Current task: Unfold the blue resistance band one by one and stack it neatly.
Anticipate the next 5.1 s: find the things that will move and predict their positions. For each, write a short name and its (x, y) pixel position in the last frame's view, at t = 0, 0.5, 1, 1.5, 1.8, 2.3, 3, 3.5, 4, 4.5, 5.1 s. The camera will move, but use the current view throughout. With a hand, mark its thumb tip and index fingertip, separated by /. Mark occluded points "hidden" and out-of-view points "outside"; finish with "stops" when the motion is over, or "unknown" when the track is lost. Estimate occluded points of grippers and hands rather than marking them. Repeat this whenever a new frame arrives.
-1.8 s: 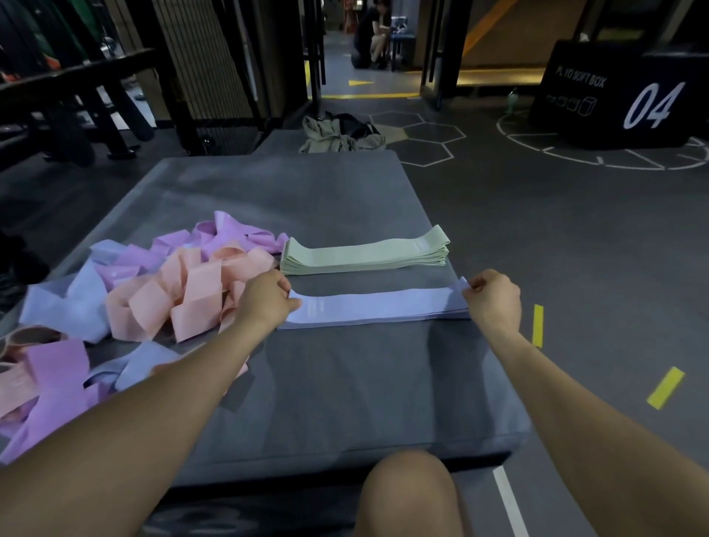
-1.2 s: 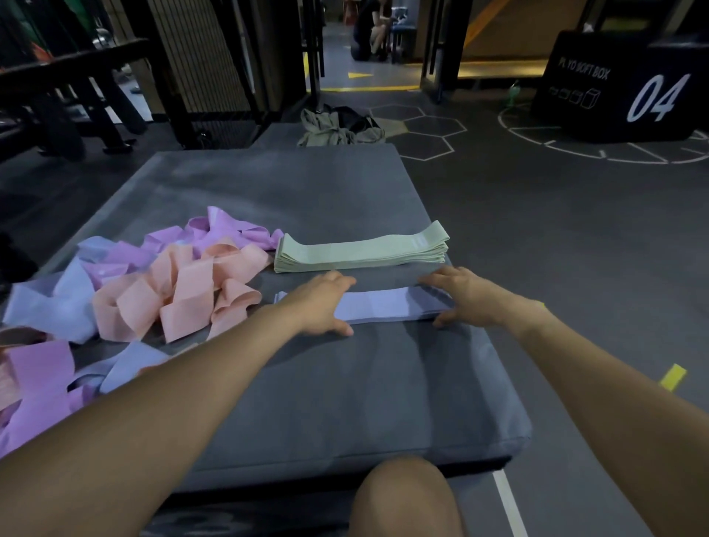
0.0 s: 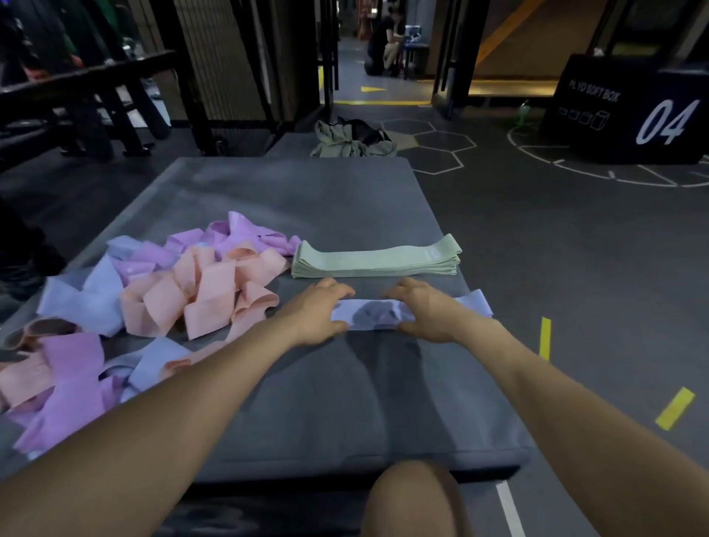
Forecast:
blue resistance band: (151, 362) (151, 362) (151, 362) (98, 318) (73, 260) (40, 210) (87, 259) (105, 266) (150, 286) (181, 270) (209, 302)
purple resistance band: (67, 387) (67, 387) (90, 389) (71, 351) (90, 391) stops
left hand: (347, 322)/(353, 288) (187, 355)/(196, 325) (82, 402)/(90, 365) (58, 305)/(57, 280) (52, 229)/(52, 211) (22, 134)/(31, 140) (6, 182)/outside (19, 208)/outside (65, 245)/(48, 245) (59, 263)/(64, 249) (181, 229)/(139, 187)
right hand: (393, 319)/(384, 297) (233, 352)/(226, 321) (150, 365)/(165, 354) (103, 230)/(106, 241) (82, 157)/(87, 172) (27, 90)/(31, 88) (151, 181)/(124, 161) (171, 206)/(138, 179) (235, 214)/(227, 197) (252, 182)/(247, 180) (177, 192)/(171, 193)

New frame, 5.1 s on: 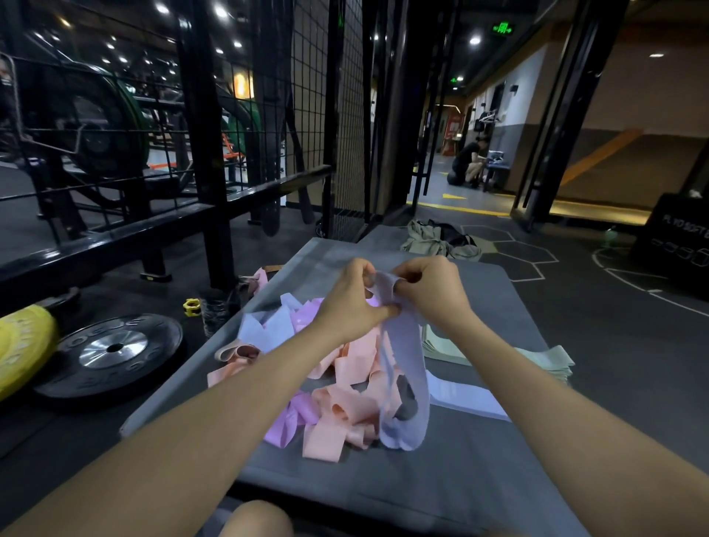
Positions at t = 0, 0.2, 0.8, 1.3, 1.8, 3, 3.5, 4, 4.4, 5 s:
blue resistance band: (405, 360) (406, 359) (372, 362) (380, 321) (431, 302) (431, 324) (426, 347) (436, 343) (474, 356) (493, 403)
left hand: (399, 307)/(376, 276) (377, 289)/(384, 279) (382, 279)/(389, 282) (398, 268)/(395, 258) (367, 343)/(375, 340) (362, 332)/(363, 332) (362, 355)/(356, 337) (361, 326)/(360, 322) (398, 334)/(406, 336) (438, 380)/(433, 377)
right hand: (399, 283)/(393, 282) (388, 290)/(396, 293) (395, 265)/(388, 281) (402, 251)/(400, 258) (502, 267)/(497, 270) (531, 318)/(525, 318) (525, 335)/(524, 327) (550, 368)/(536, 350) (581, 377)/(581, 384) (603, 410)/(602, 409)

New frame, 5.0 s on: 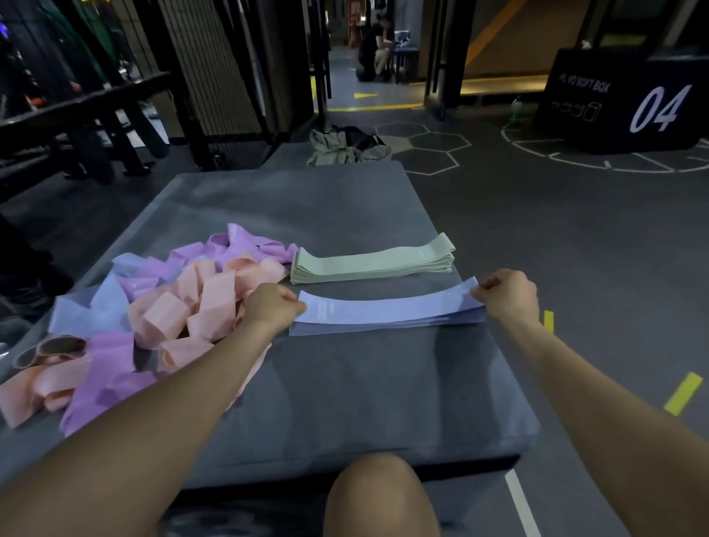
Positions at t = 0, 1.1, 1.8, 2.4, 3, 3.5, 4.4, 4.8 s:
blue resistance band: (388, 309) (361, 315) (424, 309) stops
blue resistance band: (92, 311) (92, 311) (92, 311) (92, 311) (92, 296) (30, 228) (121, 244) (144, 278)
left hand: (309, 307)/(301, 307) (301, 309)/(291, 291) (301, 325)/(300, 285) (87, 329)/(94, 306) (109, 329)/(117, 325) (31, 225)/outside (34, 153)/(56, 183) (100, 261)/(99, 215)
right hand: (478, 289)/(477, 288) (354, 330)/(355, 293) (338, 319)/(338, 289) (152, 316)/(148, 294) (151, 321)/(141, 316) (76, 252)/(92, 228) (150, 155)/(136, 168) (171, 220)/(176, 190)

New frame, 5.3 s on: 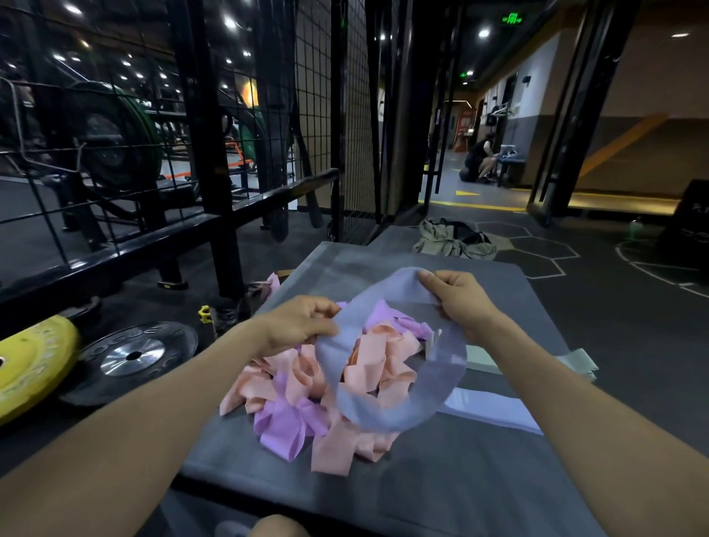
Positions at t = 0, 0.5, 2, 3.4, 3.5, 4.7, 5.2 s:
blue resistance band: (390, 349) (394, 358) (373, 356) (514, 406) (514, 409) (531, 417) (538, 420)
left hand: (337, 332)/(344, 328) (336, 329)/(337, 316) (302, 312)/(309, 316) (438, 374)/(435, 361) (438, 379)/(437, 368) (443, 418)/(443, 375) (443, 417)/(444, 377)
right hand: (419, 271)/(440, 293) (418, 289)/(436, 309) (443, 354)/(457, 367) (631, 422)/(630, 413) (632, 423)/(631, 415) (476, 421)/(478, 387) (482, 419)/(478, 385)

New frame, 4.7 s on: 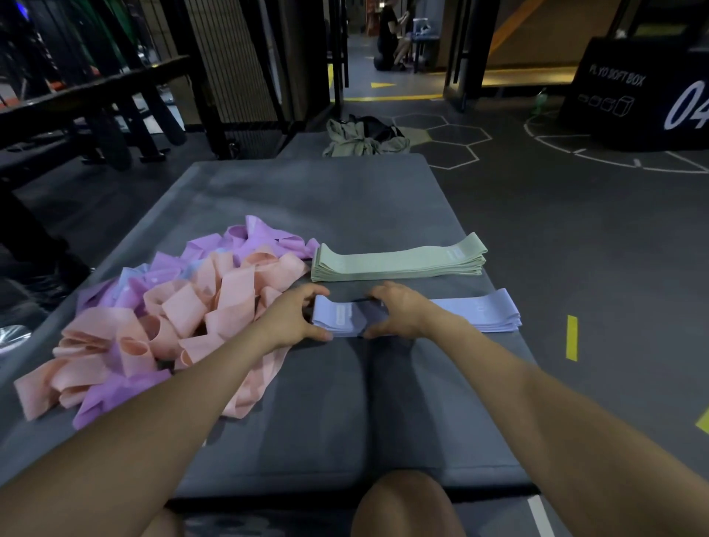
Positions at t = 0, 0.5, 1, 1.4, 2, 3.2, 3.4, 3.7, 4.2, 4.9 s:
blue resistance band: (427, 313) (432, 315) (372, 316) stops
blue resistance band: (133, 275) (133, 275) (133, 275) (133, 275) (133, 275) (129, 275) (117, 271) (80, 270) (55, 220) (133, 189)
purple resistance band: (170, 266) (170, 266) (170, 266) (170, 266) (170, 266) (169, 265) (151, 260) (107, 239) (58, 224) (76, 309)
left hand: (329, 342)/(328, 294) (329, 341)/(328, 297) (345, 328)/(339, 275) (353, 340)/(351, 298) (318, 316)/(323, 275) (122, 286)/(113, 289) (106, 279)/(109, 271) (81, 209)/(75, 191) (18, 136)/(10, 137) (96, 196)/(79, 180)
right hand: (362, 337)/(367, 299) (368, 334)/(366, 296) (366, 340)/(365, 298) (414, 337)/(413, 295) (352, 320)/(348, 282) (193, 260)/(184, 267) (177, 238)/(172, 245) (130, 183)/(122, 187) (63, 75)/(52, 84) (128, 92)/(119, 100)

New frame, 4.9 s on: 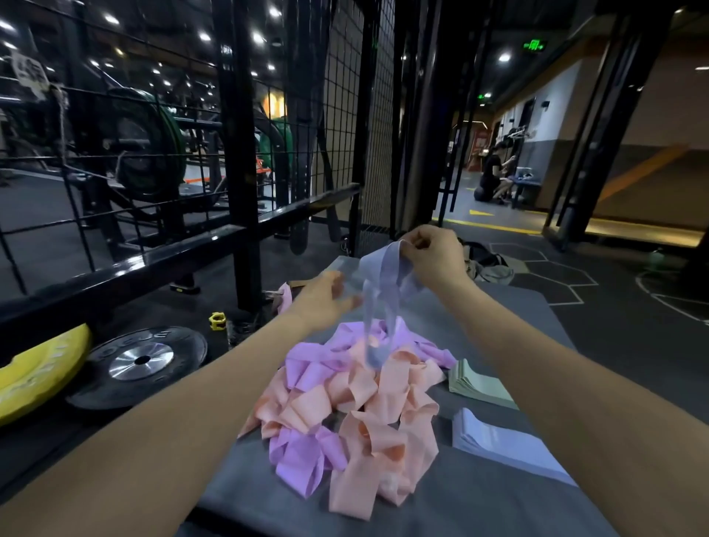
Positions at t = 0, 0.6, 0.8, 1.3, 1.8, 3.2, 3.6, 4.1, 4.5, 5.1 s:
blue resistance band: (382, 297) (360, 343) (346, 335) (377, 335) (400, 328) (378, 328) (393, 335) (398, 353) (490, 398) (566, 457)
left hand: (365, 298)/(351, 283) (353, 275)/(363, 290) (368, 261)/(381, 281) (388, 266)/(372, 265) (390, 270)/(388, 264) (322, 293)/(317, 291) (330, 303)/(322, 313) (336, 311)/(322, 303) (388, 344)/(398, 346) (472, 404)/(474, 408)
right hand: (406, 242)/(402, 246) (414, 306)/(391, 298) (375, 284)/(383, 286) (399, 261)/(400, 270) (384, 312)/(388, 305) (477, 347)/(482, 339) (511, 356)/(502, 340) (499, 384)/(495, 370) (595, 424)/(604, 414) (700, 483)/(685, 468)

